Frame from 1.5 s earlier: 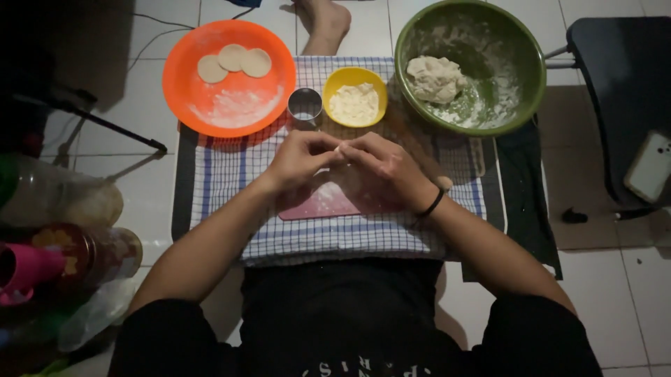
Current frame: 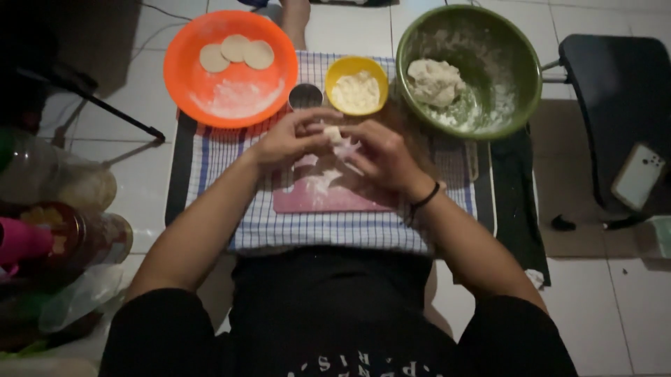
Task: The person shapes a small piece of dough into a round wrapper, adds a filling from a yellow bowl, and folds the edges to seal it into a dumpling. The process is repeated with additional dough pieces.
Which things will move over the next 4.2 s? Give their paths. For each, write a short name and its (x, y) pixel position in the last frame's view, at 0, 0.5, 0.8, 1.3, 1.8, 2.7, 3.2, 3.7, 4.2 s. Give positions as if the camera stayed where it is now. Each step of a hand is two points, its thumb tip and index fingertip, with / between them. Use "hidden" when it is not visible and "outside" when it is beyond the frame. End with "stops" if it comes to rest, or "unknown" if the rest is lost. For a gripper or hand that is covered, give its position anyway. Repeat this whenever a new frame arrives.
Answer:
left hand: (331, 139)/(341, 113) (333, 142)/(339, 124) (334, 137)/(339, 121) (339, 135)/(342, 118) (337, 141)/(340, 123) (339, 139)/(337, 124) (340, 137)/(343, 124) (343, 138)/(343, 125) (342, 141)/(345, 130)
right hand: (340, 154)/(338, 131) (342, 148)/(339, 131) (342, 147)/(338, 128) (340, 145)/(339, 120) (339, 147)/(334, 131) (337, 137)/(334, 125) stops

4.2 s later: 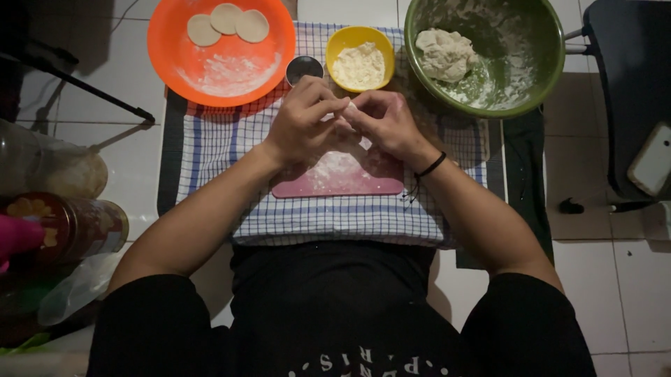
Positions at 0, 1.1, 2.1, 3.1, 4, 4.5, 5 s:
left hand: (346, 117)/(349, 104) (353, 126)/(352, 102) (346, 121)/(342, 99) (351, 126)/(348, 111) (358, 129)/(350, 98) (348, 121)/(341, 97) (355, 133)/(345, 101)

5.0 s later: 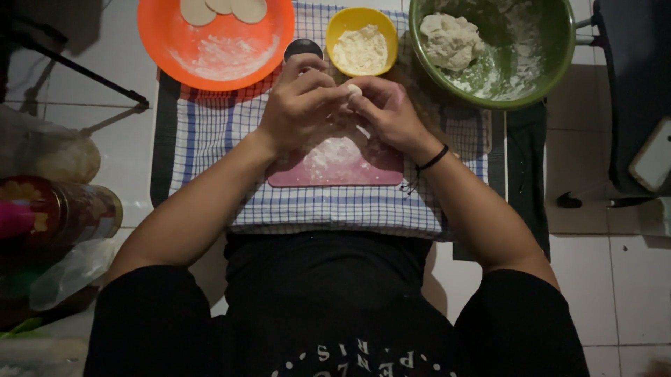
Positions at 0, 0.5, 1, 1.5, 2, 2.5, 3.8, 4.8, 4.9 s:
small piece of dough: (353, 92) (352, 99) (349, 98) (351, 100) (347, 96) (355, 105) (342, 103) stops
left hand: (358, 122)/(348, 88) (352, 114)/(349, 86) (347, 102)/(344, 89) (353, 111)/(339, 97) (350, 107)/(334, 94) (355, 116)/(352, 103) (344, 105)/(345, 103) (338, 99)/(340, 89) (340, 97)/(342, 80)
right hand: (349, 96)/(341, 90) (347, 100)/(340, 100) (345, 99)/(334, 95) (342, 106)/(337, 100) (346, 102)/(343, 77) (358, 113)/(350, 77) (341, 108)/(345, 100) (336, 115)/(344, 80) (331, 115)/(337, 76)

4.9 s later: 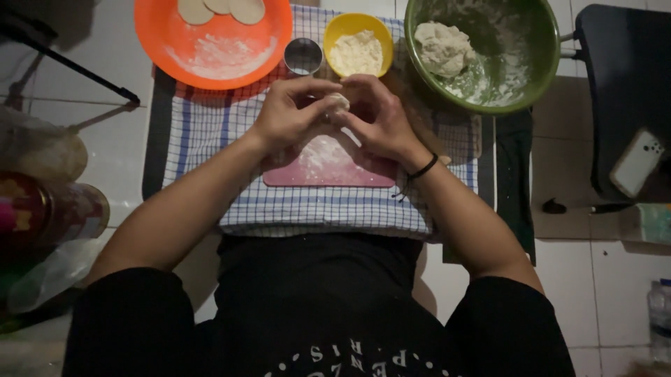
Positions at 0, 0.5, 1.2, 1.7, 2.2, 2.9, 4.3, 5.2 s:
left hand: (340, 99)/(342, 82) (347, 104)/(347, 90) (344, 106)/(340, 97) (344, 112)/(347, 102) (344, 103)/(348, 90) (339, 95)/(341, 95) (339, 104)/(342, 97) (341, 108)/(345, 98)
right hand: (331, 116)/(338, 79) (332, 118)/(332, 69) (331, 123)/(335, 71) (336, 125)/(334, 66) (336, 120)/(341, 63) (343, 109)/(351, 57) (337, 119)/(343, 69) (335, 122)/(342, 68)

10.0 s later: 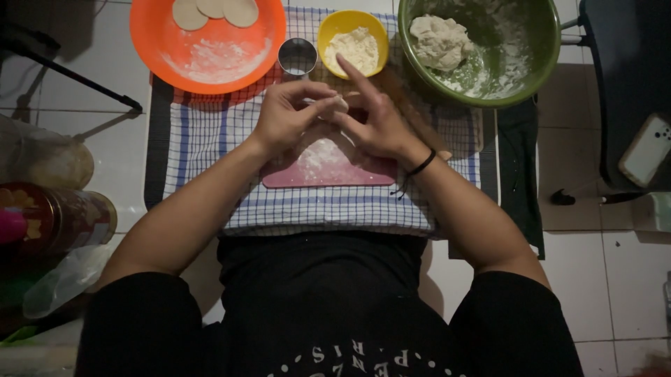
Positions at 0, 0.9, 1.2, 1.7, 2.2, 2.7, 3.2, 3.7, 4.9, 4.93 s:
right hand: (329, 117)/(339, 55) (330, 109)/(344, 49) (333, 108)/(345, 51) (329, 120)/(336, 58) (331, 114)/(338, 57) (332, 112)/(341, 53) (331, 121)/(332, 58) (329, 124)/(332, 60) (330, 113)/(333, 102) (329, 114)/(332, 103)

